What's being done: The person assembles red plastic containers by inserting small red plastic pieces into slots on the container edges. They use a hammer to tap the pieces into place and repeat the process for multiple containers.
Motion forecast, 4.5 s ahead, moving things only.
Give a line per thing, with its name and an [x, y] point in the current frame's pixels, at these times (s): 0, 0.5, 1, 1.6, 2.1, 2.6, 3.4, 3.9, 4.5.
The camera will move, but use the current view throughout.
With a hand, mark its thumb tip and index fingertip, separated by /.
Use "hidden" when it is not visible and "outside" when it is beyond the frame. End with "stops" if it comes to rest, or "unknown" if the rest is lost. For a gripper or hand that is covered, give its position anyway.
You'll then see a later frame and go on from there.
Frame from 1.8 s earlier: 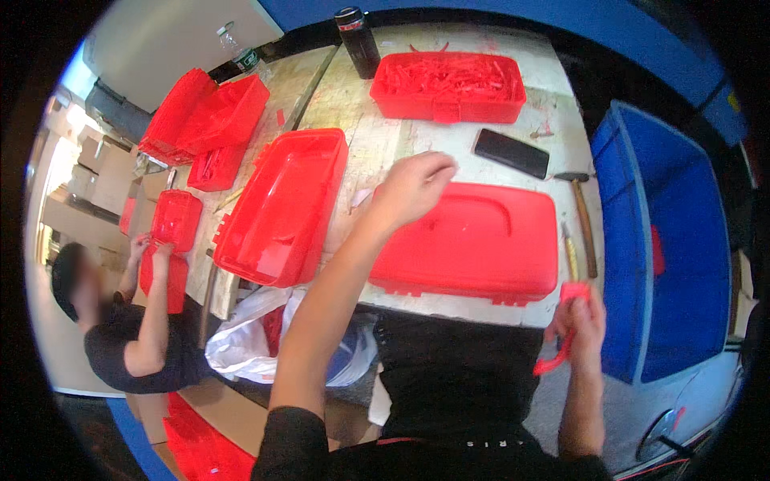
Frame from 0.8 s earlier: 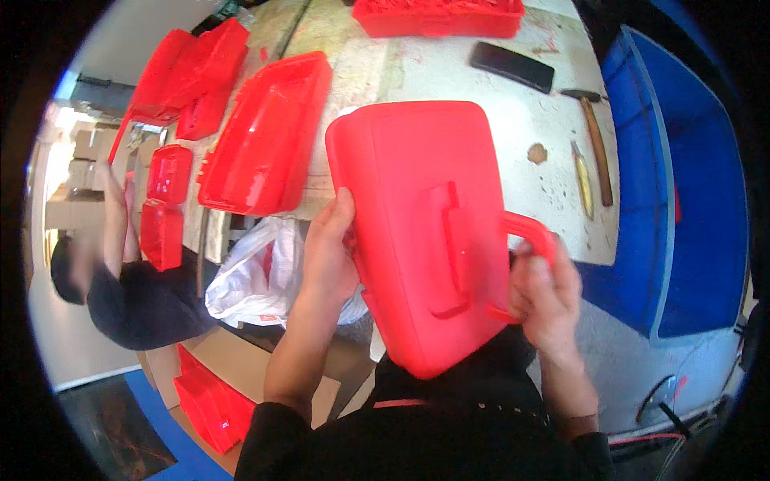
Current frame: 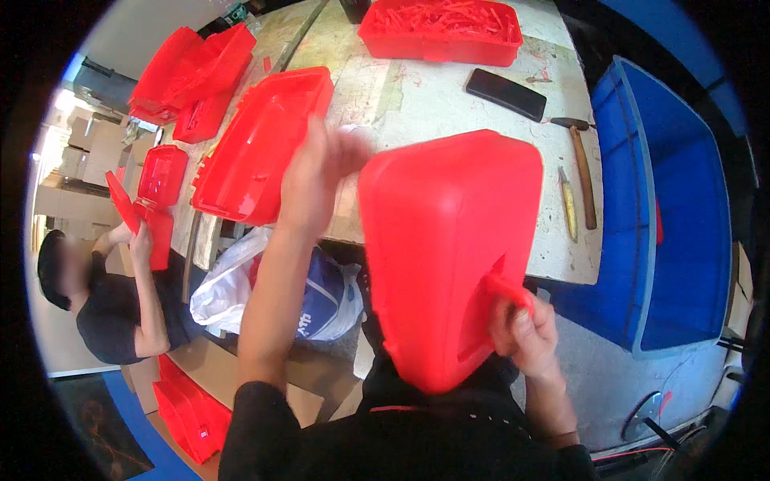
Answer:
red plastic toolbox lid: [448, 255] [411, 279] [397, 317] [424, 253] [418, 236] [414, 224] [422, 232] [435, 228] [435, 230]
red plastic handle: [511, 295] [466, 304] [460, 314] [488, 288] [421, 229] [392, 240] [450, 249] [480, 251] [482, 252]
yellow-handled knife: [568, 204] [568, 204] [568, 204] [568, 204] [568, 204] [568, 204] [491, 268] [503, 278] [500, 270]
left hand: [352, 123]/[394, 145] [485, 194]/[481, 209] [431, 230]/[428, 223] [254, 193]/[321, 116] [361, 189]/[389, 183] [352, 171]/[358, 173] [367, 187]/[396, 183] [404, 203]/[425, 190] [406, 209]/[426, 195]
right hand: [514, 309]/[489, 299] [459, 321]/[460, 315] [461, 323]/[459, 325] [478, 313]/[487, 282] [411, 262]/[426, 221] [558, 162]/[565, 153] [494, 267]/[497, 280] [504, 282]/[508, 289] [502, 276]/[506, 281]

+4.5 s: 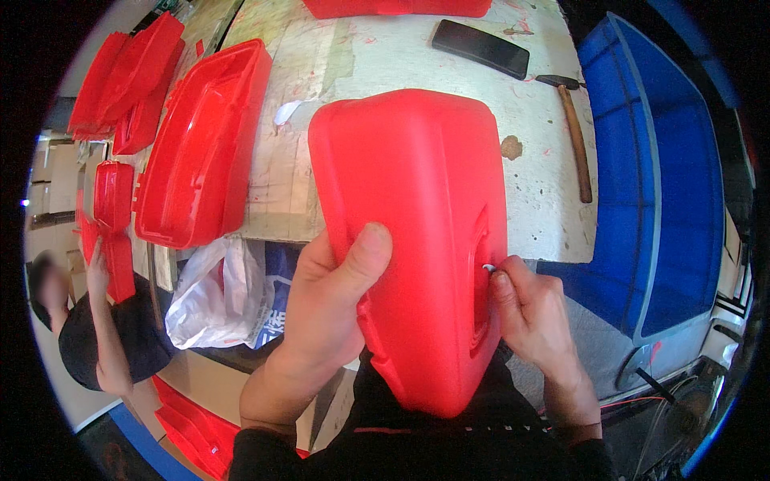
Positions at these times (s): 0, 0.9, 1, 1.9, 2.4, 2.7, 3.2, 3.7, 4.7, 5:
red plastic toolbox lid: [411, 247] [438, 255] [421, 248] [194, 123] [182, 144] stops
yellow-handled knife: [492, 271] hidden hidden [525, 192] stops
red plastic toolbox lid: [660, 195] [660, 195] [660, 195] [660, 195] [614, 184] [635, 206] [674, 179] [583, 137] [389, 184] [389, 184]
left hand: [368, 233]/[393, 199] [445, 338]/[454, 314] [419, 371]/[428, 337] [219, 100]/[197, 97] [382, 321]/[386, 314] [435, 305]/[435, 300] [488, 263]/[492, 251] [274, 150]/[325, 106] [259, 273]/[254, 259] [286, 247]/[280, 225]
right hand: [495, 278]/[500, 281] [489, 289]/[501, 279] [487, 295]/[498, 290] [690, 218]/[690, 206] [593, 198]/[593, 175] [599, 240]/[599, 215] [665, 210]/[687, 181] [642, 265]/[665, 223] outside outside

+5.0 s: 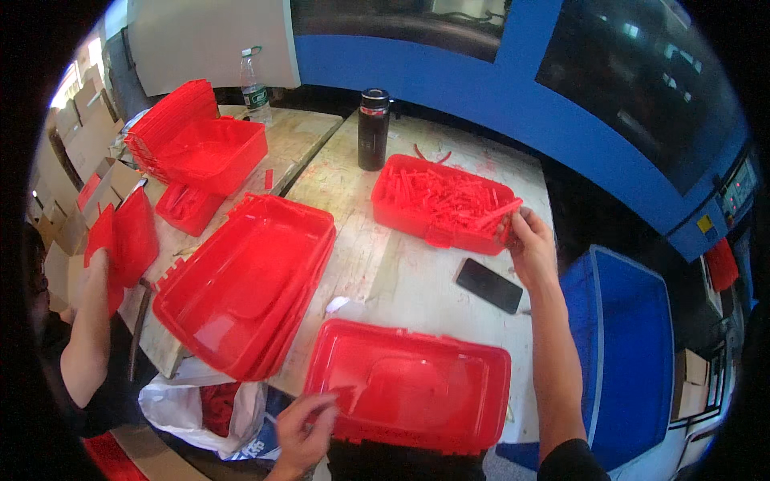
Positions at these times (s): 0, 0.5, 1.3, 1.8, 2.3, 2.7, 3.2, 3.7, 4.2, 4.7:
red plastic toolbox lid: [409, 385] [409, 385] [373, 406] [414, 423] [413, 434] [417, 435] [420, 437] [422, 431] stops
small red plastic strip: [496, 215] [502, 407] [515, 389] [441, 360] [437, 354] [437, 353] [441, 355] [439, 352] [442, 349] [439, 344]
left hand: [331, 414]/[331, 399] [467, 422]/[477, 409] [421, 331]/[433, 308] [398, 342]/[412, 331] [426, 358]/[416, 343] [425, 356]/[414, 345] [424, 355]/[413, 347] [424, 349]/[415, 340] [427, 348]/[421, 338] [428, 340]/[421, 334]
right hand: [514, 216]/[506, 216] [512, 417]/[524, 391] [516, 404]/[520, 397] [457, 362]/[463, 363] [447, 358]/[456, 361] [449, 357]/[456, 362] [449, 357]/[459, 363] [453, 354]/[456, 358] [452, 348]/[456, 352] [449, 338]/[454, 340]

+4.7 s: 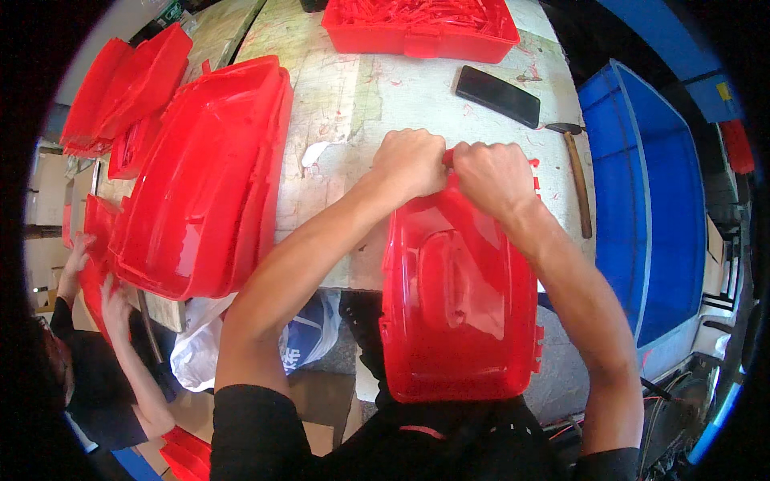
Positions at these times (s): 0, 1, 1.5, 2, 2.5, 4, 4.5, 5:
red plastic toolbox lid: [461, 283] [456, 277] [455, 283] [458, 277] [460, 276] [478, 272] [460, 279] [459, 283]
small red plastic strip: [452, 172] [454, 167] [444, 171] [447, 176] [447, 172] [457, 165] [465, 173] [469, 175]
left hand: [437, 170]/[427, 164] [440, 169]/[428, 163] [434, 173]/[421, 162] [432, 174]/[419, 168] [433, 172]/[420, 166] [444, 169]/[434, 158] [449, 175]/[446, 166] [454, 173]/[452, 164]
right hand: [464, 162]/[470, 164] [464, 168]/[470, 169] [466, 175]/[468, 172] [461, 181]/[472, 190] [459, 174]/[472, 186] [479, 166]/[483, 168] [472, 177]/[487, 186] [484, 171]/[490, 173]

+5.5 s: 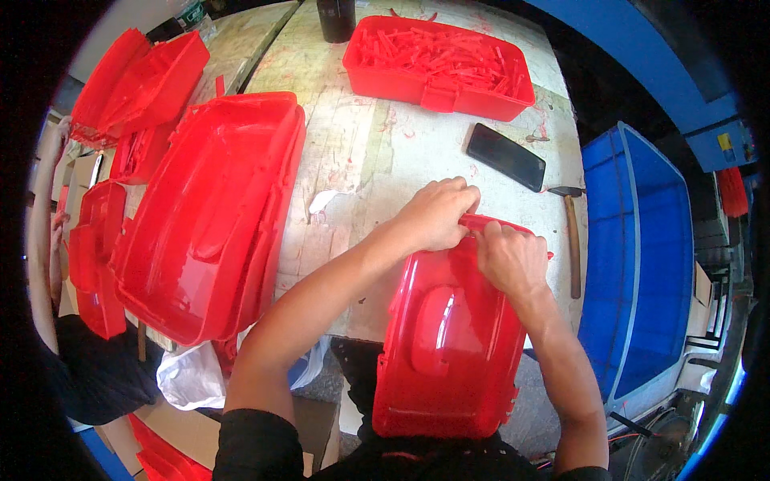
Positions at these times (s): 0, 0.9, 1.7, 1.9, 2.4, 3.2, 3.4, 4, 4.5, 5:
red plastic toolbox lid: [451, 328] [457, 332] [458, 324] [454, 327] [452, 327] [456, 318] [453, 317] [456, 321] stops
small red plastic strip: [474, 230] hidden [466, 223] [467, 225] [464, 228] [458, 218] [461, 216] [464, 208] stops
left hand: [463, 227]/[466, 209] [464, 215]/[462, 202] [451, 214]/[451, 197] [449, 225]/[448, 212] [444, 222]/[447, 217] [446, 218]/[440, 207] [444, 215]/[441, 204] [444, 212]/[445, 203] [441, 208]/[449, 198] [438, 213]/[449, 205]
right hand: [480, 234]/[495, 245] [487, 224]/[490, 227] [479, 223]/[483, 226] [471, 227]/[487, 230] [468, 234]/[483, 240] [472, 223]/[478, 227] [475, 225]/[479, 226] [479, 214]/[484, 216] [472, 211]/[479, 221] [473, 208]/[484, 216]

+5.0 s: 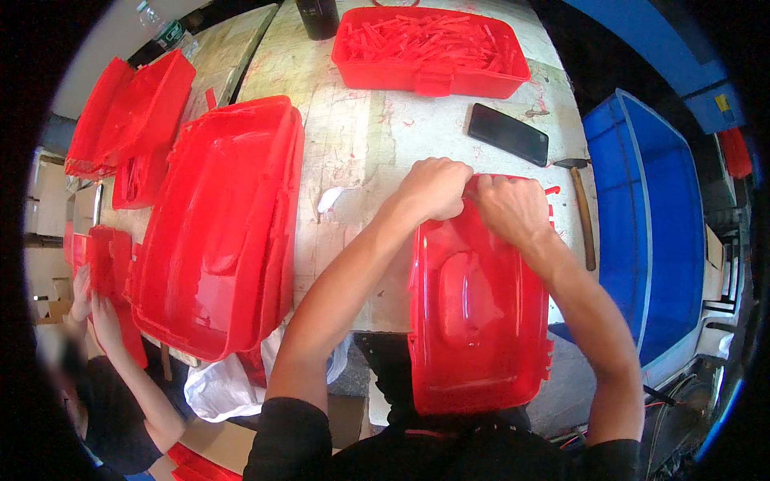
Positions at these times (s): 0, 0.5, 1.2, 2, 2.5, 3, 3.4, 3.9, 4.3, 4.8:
red plastic toolbox lid: [479, 301] [480, 295] [483, 301] [510, 260] [497, 272] [473, 309] [474, 308] [483, 303] [480, 274] [479, 292]
small red plastic strip: [472, 190] [469, 190] hidden hidden [455, 183] [478, 212] [492, 214] [500, 210] [480, 192] hidden
small red plastic strip: hidden hidden hidden hidden hidden hidden hidden hidden [459, 56] [566, 176]
left hand: [447, 197]/[456, 188] [442, 195]/[454, 186] [446, 189]/[453, 180] [432, 192]/[439, 175] [439, 187]/[452, 174] [459, 208]/[475, 201] [457, 202]/[474, 195] [475, 209]/[474, 194] [444, 190]/[454, 166] [522, 239]/[552, 224]
right hand: [481, 189]/[492, 197] [479, 190]/[487, 198] [475, 182]/[483, 184] [461, 180]/[468, 181] [465, 181]/[475, 186] [496, 223]/[498, 217] [532, 249]/[529, 229] [513, 110]/[504, 104] [461, 58]/[455, 49] [595, 191]/[585, 175]

